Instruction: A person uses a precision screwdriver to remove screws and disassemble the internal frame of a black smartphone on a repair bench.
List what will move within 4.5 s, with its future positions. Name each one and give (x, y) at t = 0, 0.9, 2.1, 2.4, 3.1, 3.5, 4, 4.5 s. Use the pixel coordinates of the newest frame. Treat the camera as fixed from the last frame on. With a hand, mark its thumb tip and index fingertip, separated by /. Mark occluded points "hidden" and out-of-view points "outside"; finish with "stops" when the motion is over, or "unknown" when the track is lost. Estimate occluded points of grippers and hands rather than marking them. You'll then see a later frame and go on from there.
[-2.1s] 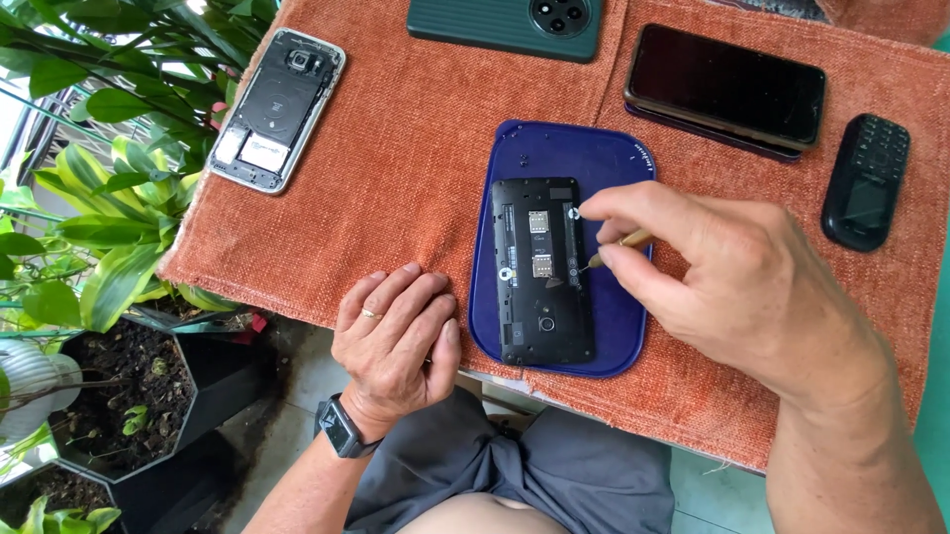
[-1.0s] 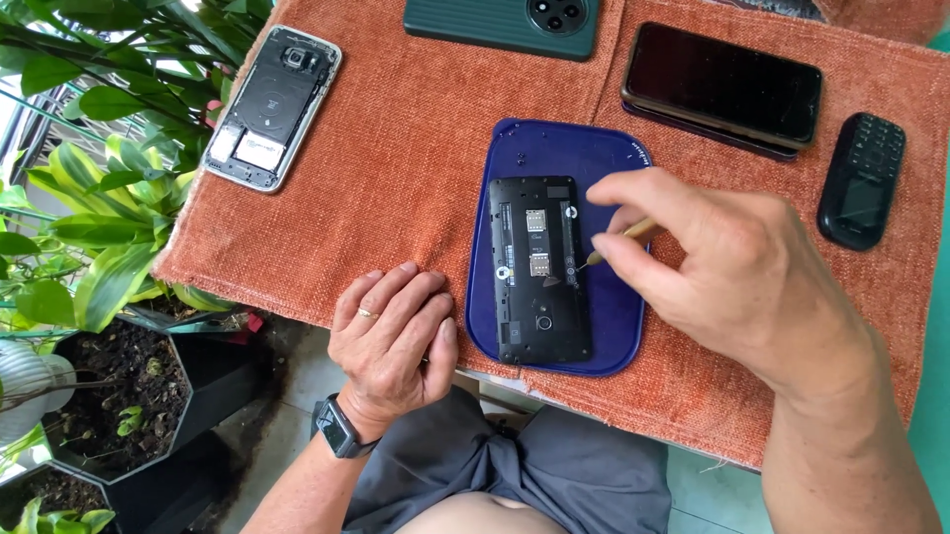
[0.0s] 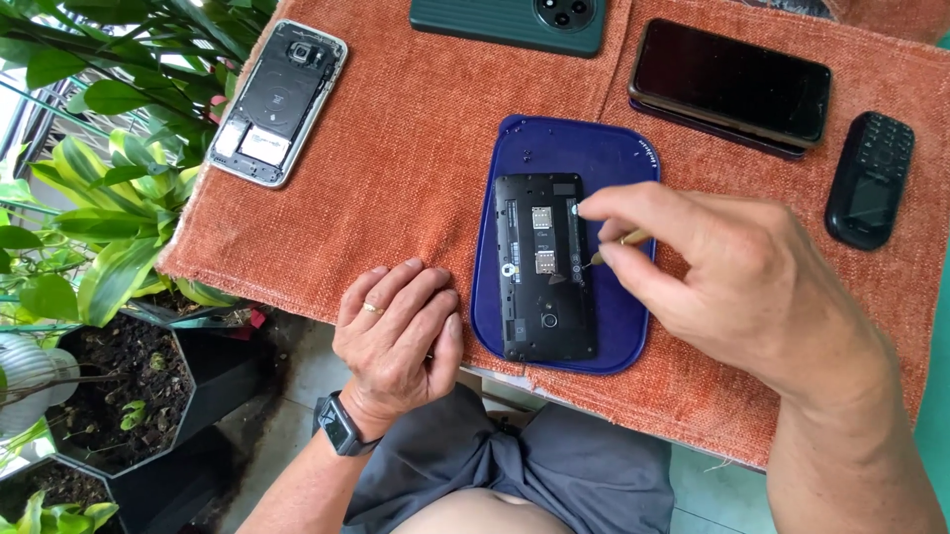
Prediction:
left hand: (456, 312)/(461, 299) (473, 288)/(476, 272) (483, 288)/(480, 289) stops
right hand: (614, 248)/(592, 208) (616, 235)/(590, 199) (607, 227)/(593, 203) (599, 229)/(587, 203) (620, 235)/(577, 202) (614, 242)/(569, 206) (622, 235)/(575, 200) (611, 233)/(592, 185)

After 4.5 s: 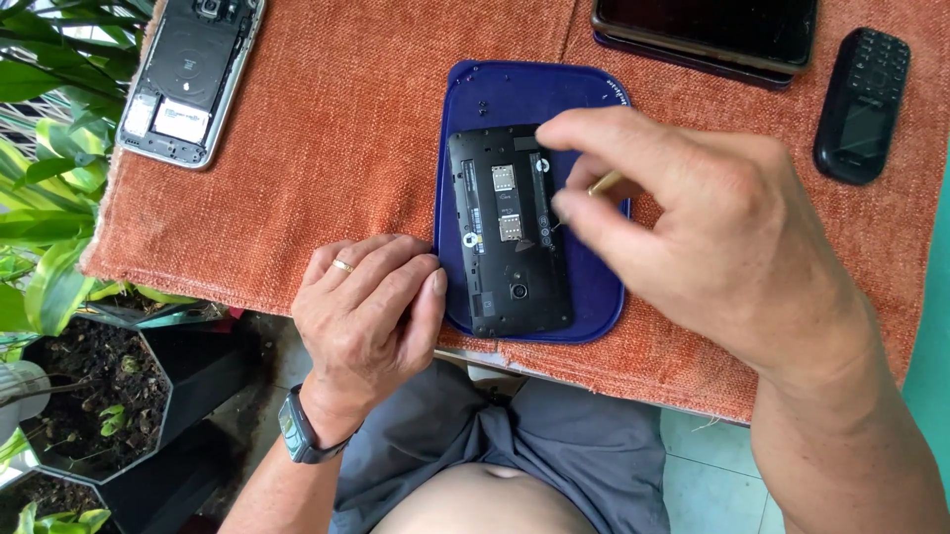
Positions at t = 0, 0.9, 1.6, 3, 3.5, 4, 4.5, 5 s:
gold precision screwdriver: (604, 184) (627, 171) (648, 86) (641, 120) (581, 256) (598, 262) (594, 262) (579, 327)
left hand: (439, 265)/(437, 269) (435, 257)/(436, 259) (540, 126)/(522, 96) (324, 228)/(324, 231) (347, 230)/(330, 211) (343, 228)/(339, 219) (343, 226)/(339, 221) (360, 250)/(357, 240)
right hand: (576, 190)/(547, 136) (620, 174)/(574, 115) (622, 82)/(652, 2) (613, 112)/(611, 59) (525, 240)/(523, 214) (553, 258)/(536, 243) (547, 255)/(536, 245) (573, 303)/(597, 313)

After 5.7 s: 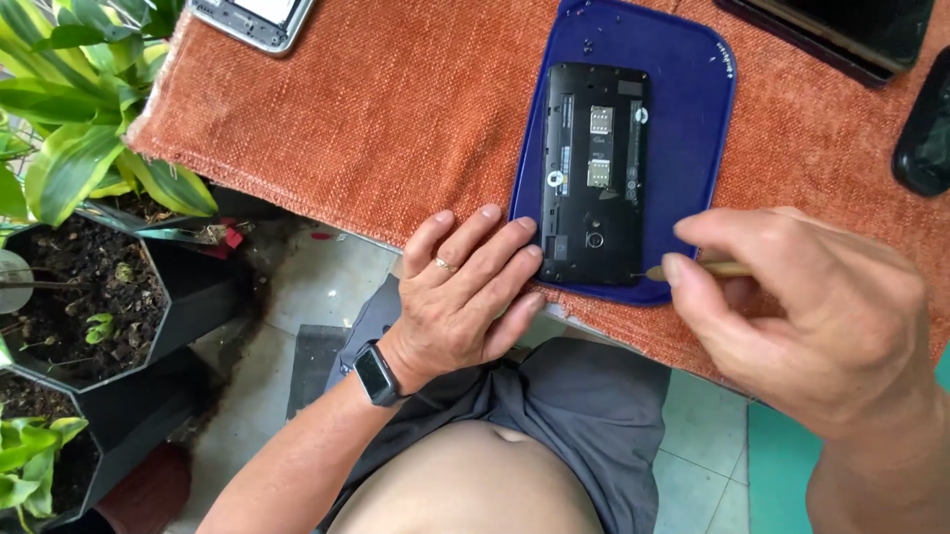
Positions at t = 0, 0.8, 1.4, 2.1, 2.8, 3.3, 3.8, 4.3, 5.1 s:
gold precision screwdriver: (715, 270) (719, 276) (725, 281) (727, 282) (653, 275) (658, 275) (649, 276) (659, 269) hidden
left hand: (538, 297)/(541, 251) (547, 299)/(550, 269) (547, 299)/(550, 269) (540, 301)/(542, 256) stops
right hand: (681, 241)/(687, 240) (684, 268)/(703, 245) (684, 281)/(713, 251) (711, 264)/(716, 258) (688, 291)/(672, 281) (664, 279)/(676, 262) (668, 283)/(663, 269) (662, 273)/(677, 255) (666, 295)/(664, 270)

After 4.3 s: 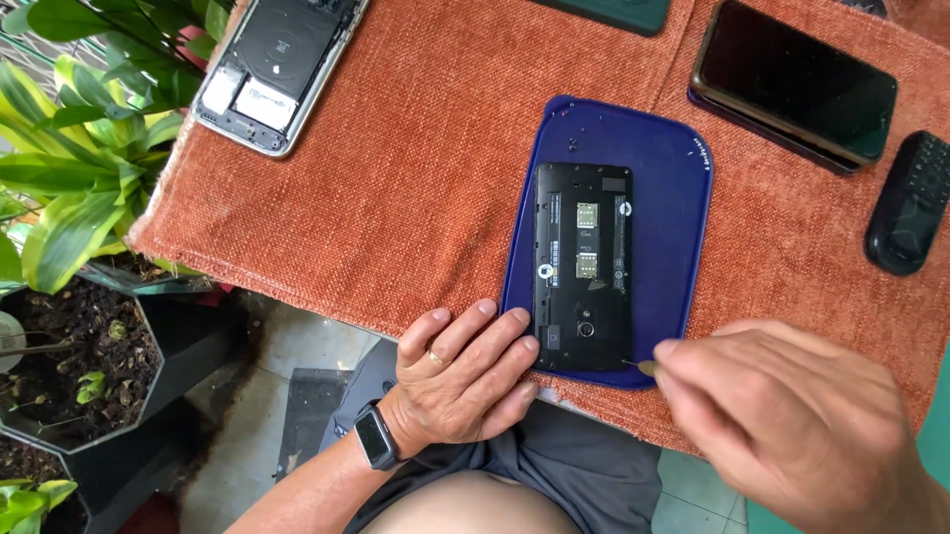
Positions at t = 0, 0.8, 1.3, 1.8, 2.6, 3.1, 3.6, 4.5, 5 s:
gold precision screwdriver: (649, 368) hidden hidden (658, 365) (716, 372) (674, 375) (711, 376) (662, 373) (659, 376)
right hand: (652, 370)/(665, 357) (656, 398)/(653, 380) (671, 379)/(671, 357) (671, 378)/(677, 362) (678, 356)/(697, 342) (677, 357)/(680, 351) (678, 348)/(687, 339) (666, 349)/(672, 350) (678, 360)/(667, 355)

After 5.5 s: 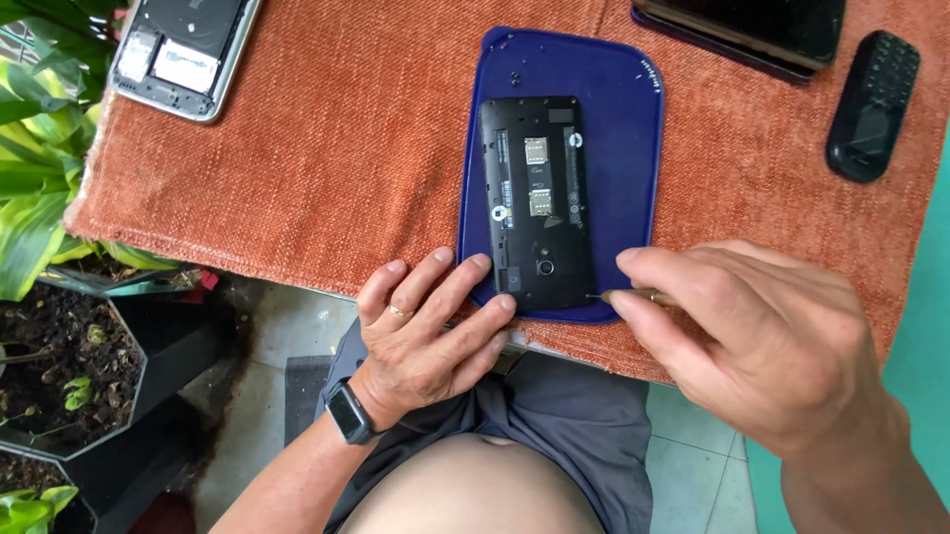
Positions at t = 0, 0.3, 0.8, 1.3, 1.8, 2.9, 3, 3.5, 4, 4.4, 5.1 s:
gold precision screwdriver: (653, 297) (665, 296) (618, 295) (684, 291) (639, 297) (637, 305) (656, 305) (653, 299) (615, 303) (607, 303) (662, 299)
right hand: (618, 285)/(628, 265) (622, 288)/(639, 271) (644, 310)/(636, 293) (631, 278)/(674, 267) (650, 287)/(675, 298) (642, 276)/(651, 278) (643, 280)/(636, 269) (617, 288)/(632, 267) (621, 294)/(627, 279) (611, 291)/(616, 282) (605, 280)/(637, 260)

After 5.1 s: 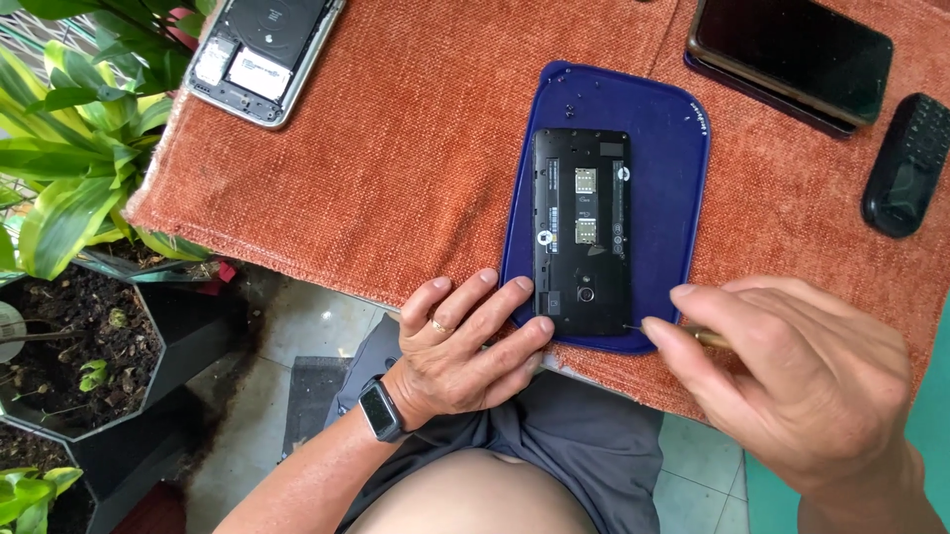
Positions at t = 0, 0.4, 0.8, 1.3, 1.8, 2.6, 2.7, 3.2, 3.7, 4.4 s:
gold precision screwdriver: (707, 337) (700, 333) (692, 332) (682, 332) (704, 332) (656, 337) (691, 333) (669, 334) (724, 319) (709, 349)
right hand: (648, 312)/(685, 297) (655, 308)/(676, 294) (675, 318)/(657, 304) (675, 326)/(668, 298) (657, 315)/(682, 291) (665, 335)/(669, 307) (655, 327)/(677, 299) (655, 338)/(669, 309) (663, 309)/(690, 281) (679, 337)/(684, 313)

